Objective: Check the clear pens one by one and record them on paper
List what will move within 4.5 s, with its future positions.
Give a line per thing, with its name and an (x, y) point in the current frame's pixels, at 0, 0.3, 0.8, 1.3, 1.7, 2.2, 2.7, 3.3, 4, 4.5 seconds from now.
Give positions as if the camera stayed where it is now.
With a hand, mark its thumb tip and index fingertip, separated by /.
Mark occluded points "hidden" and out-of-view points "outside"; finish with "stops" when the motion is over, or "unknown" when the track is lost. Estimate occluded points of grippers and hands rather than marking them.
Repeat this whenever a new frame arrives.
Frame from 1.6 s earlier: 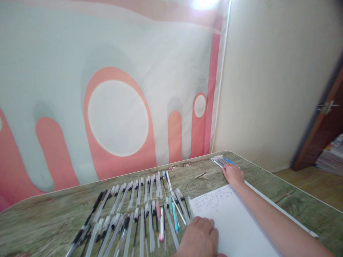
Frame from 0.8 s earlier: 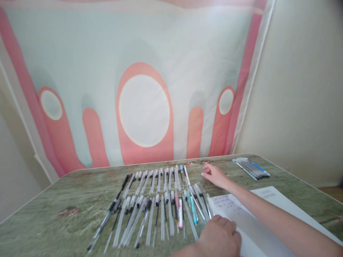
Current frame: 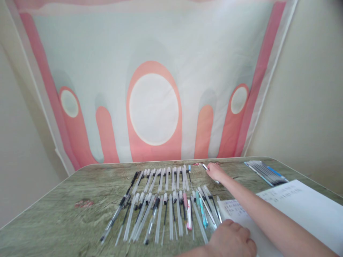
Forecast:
white pen: (210, 173) (216, 172) (219, 168) (209, 177) (211, 180) (211, 180) (211, 180) (213, 177) (215, 174) (215, 173)
thin ink refill: hidden hidden (212, 164) (196, 173) (191, 170) (193, 170) (193, 170) hidden hidden hidden
left hand: outside/(246, 249) outside/(246, 248) (234, 214)/(233, 204) (191, 167)/(192, 170) (177, 163)/(179, 164) (182, 163)/(184, 163) (182, 163)/(184, 164) (193, 177)/(194, 174) (193, 170)/(193, 172) (191, 167)/(192, 169)
right hand: (209, 170)/(208, 169) (220, 175)/(217, 174) (220, 171)/(216, 167) (210, 180)/(206, 179) (212, 182)/(208, 179) (211, 182)/(207, 179) (212, 182)/(207, 180) (214, 179)/(210, 176) (216, 176)/(212, 174) (217, 175)/(212, 174)

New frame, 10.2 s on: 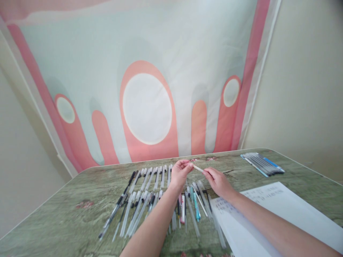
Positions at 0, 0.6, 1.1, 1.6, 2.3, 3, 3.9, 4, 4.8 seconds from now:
white pen: (201, 170) (214, 162) (229, 152) (264, 194) (262, 194) (262, 195) (259, 187) (252, 181) (237, 169)
left hand: (192, 165)/(188, 162) outside/(250, 238) outside/(252, 222) outside/(252, 220) outside/(252, 220) unknown
right hand: (205, 174)/(203, 175) (216, 166)/(210, 159) (226, 152)/(222, 149) (249, 191)/(245, 193) (246, 195)/(250, 201) (246, 196)/(250, 201) (244, 187)/(245, 191) (238, 181)/(239, 184) (229, 166)/(228, 168)

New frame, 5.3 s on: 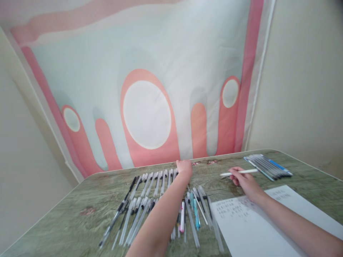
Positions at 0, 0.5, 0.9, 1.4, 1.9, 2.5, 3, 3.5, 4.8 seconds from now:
white pen: (239, 172) (236, 174) (219, 192) (217, 193) (219, 193) (222, 197) (210, 187) (213, 173) (251, 165)
blue pen cap: (195, 170) (205, 173) (194, 175) (196, 177) (201, 178) (205, 181) (196, 177) (200, 160) (243, 158)
left hand: (188, 166)/(190, 167) (204, 169)/(204, 166) (191, 175)/(190, 170) (193, 176)/(192, 172) (207, 182)/(200, 172) (213, 188)/(203, 176) (203, 179)/(192, 171) (217, 189)/(205, 171) outside/(252, 241)
right hand: (230, 170)/(229, 172) (228, 172)/(228, 174) (225, 201)/(214, 190) (224, 203)/(212, 194) (222, 200)/(211, 191) (224, 202)/(212, 197) (220, 201)/(209, 190) (222, 181)/(219, 182) (257, 171)/(259, 171)

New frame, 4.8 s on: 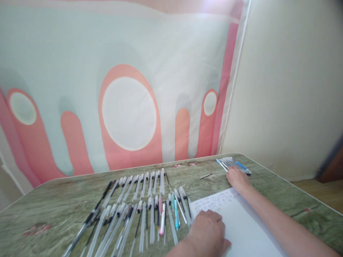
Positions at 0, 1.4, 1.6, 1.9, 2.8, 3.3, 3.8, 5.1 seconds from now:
thin ink refill: (168, 181) (168, 181) (170, 184) (183, 178) (197, 158) (196, 159) (194, 161) (182, 175)
clear pen barrel: (163, 182) (163, 182) (163, 182) (163, 182) (163, 176) (163, 173) (164, 173) (168, 169)
left hand: (233, 248)/(224, 233) (228, 248)/(226, 243) (228, 247)/(230, 242) (227, 248)/(224, 243) (168, 186)/(168, 184) (165, 183)/(164, 180) (165, 179)/(164, 177) (168, 167)/(168, 170)
right hand: (228, 172)/(230, 172) (167, 180)/(170, 181) (169, 180)/(172, 183) (179, 173)/(181, 177) (196, 167)/(197, 164) (196, 168)/(197, 165) (195, 168)/(195, 166) (183, 179)/(181, 175)

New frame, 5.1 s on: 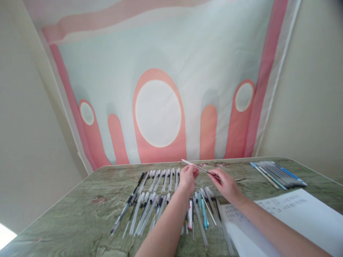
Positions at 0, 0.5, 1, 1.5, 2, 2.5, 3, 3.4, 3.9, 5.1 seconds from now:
thin ink refill: (210, 173) (214, 167) hidden hidden hidden hidden hidden hidden hidden hidden
clear pen barrel: (195, 166) (201, 167) (209, 172) (223, 167) (224, 167) (218, 167) (214, 168) (211, 167) (211, 168) (212, 171)
black pen tip: (197, 173) (197, 173) (197, 173) (197, 173) (201, 171) (204, 171) (209, 171) (211, 169) (215, 166) (220, 170)
left hand: (195, 164)/(195, 166) (200, 168)/(199, 167) (209, 172)/(211, 172) (195, 167)/(196, 164) (202, 174)/(204, 174) (212, 169)/(216, 171) (205, 168)/(209, 169) (206, 169)/(210, 170) (205, 168)/(208, 170) (208, 170)/(206, 168)
right hand: (211, 177)/(209, 173) (219, 169)/(219, 161) (215, 174)/(212, 167) (227, 165)/(225, 165) (228, 165)/(227, 164) (221, 167)/(226, 160) (217, 171)/(217, 164) (213, 174)/(209, 167) (216, 168)/(216, 166) (223, 171)/(218, 170)

